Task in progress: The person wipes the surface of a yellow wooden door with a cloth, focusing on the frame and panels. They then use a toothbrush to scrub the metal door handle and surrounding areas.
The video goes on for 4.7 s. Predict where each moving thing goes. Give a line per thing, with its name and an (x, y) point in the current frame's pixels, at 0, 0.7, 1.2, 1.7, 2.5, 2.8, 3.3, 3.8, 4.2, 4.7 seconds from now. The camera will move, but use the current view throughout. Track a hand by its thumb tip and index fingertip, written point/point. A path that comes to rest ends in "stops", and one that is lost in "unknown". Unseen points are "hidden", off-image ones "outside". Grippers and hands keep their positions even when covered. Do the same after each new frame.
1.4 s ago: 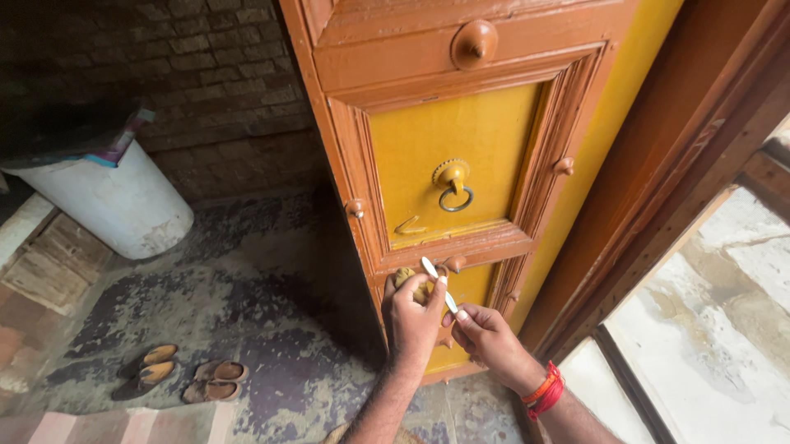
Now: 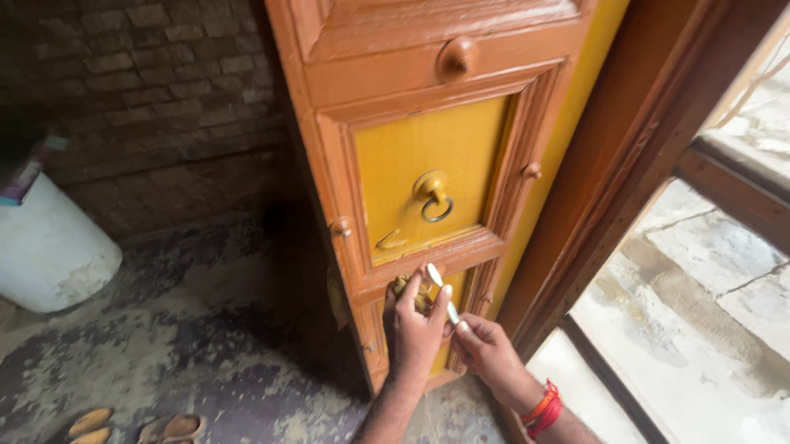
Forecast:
white and teal toothbrush: (447, 301) (470, 276) (466, 282) (446, 308) (435, 325) (436, 328) (438, 324) (446, 321) (446, 316) (482, 227)
crumpled yellow cloth: (410, 294) (444, 270) (439, 273) (416, 305) (405, 324) (404, 327) (404, 322) (415, 314) (415, 315) (412, 289)
left hand: (445, 288)/(427, 275) (476, 265)/(462, 266) (468, 265)/(453, 262) (448, 294)/(433, 295) (435, 311)/(428, 316) (436, 313)/(426, 316) (441, 311)/(429, 314) (450, 308)/(434, 311) (449, 307)/(437, 312) (427, 278)/(409, 249)
right hand: (458, 324)/(444, 336) (480, 296)/(468, 311) (473, 302)/(462, 314) (460, 324)/(451, 342) (451, 341)/(443, 358) (451, 344)/(444, 361) (453, 344)/(444, 359) (461, 340)/(449, 354) (461, 332)/(454, 339) (492, 254)/(488, 250)

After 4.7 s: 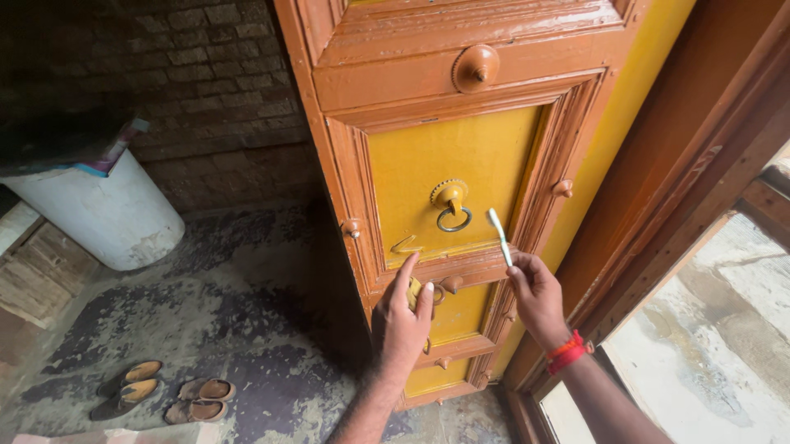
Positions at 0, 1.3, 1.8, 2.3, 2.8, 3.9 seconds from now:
white and teal toothbrush: (504, 241) (481, 215) (474, 203) (473, 200) (460, 192) (487, 200)
crumpled yellow cloth: (411, 296) (421, 295) (426, 292) (425, 293) (431, 290) hidden
left hand: (428, 287)/(414, 255) (439, 289)/(434, 272) (442, 285)/(437, 270) (441, 286)/(436, 271) (447, 283)/(442, 269) (439, 223)/(426, 220)
right hand: (512, 270)/(508, 266) (490, 228)/(488, 227) (486, 222)/(484, 221) (491, 218)/(486, 216) (486, 210)/(479, 209) (504, 212)/(498, 211)

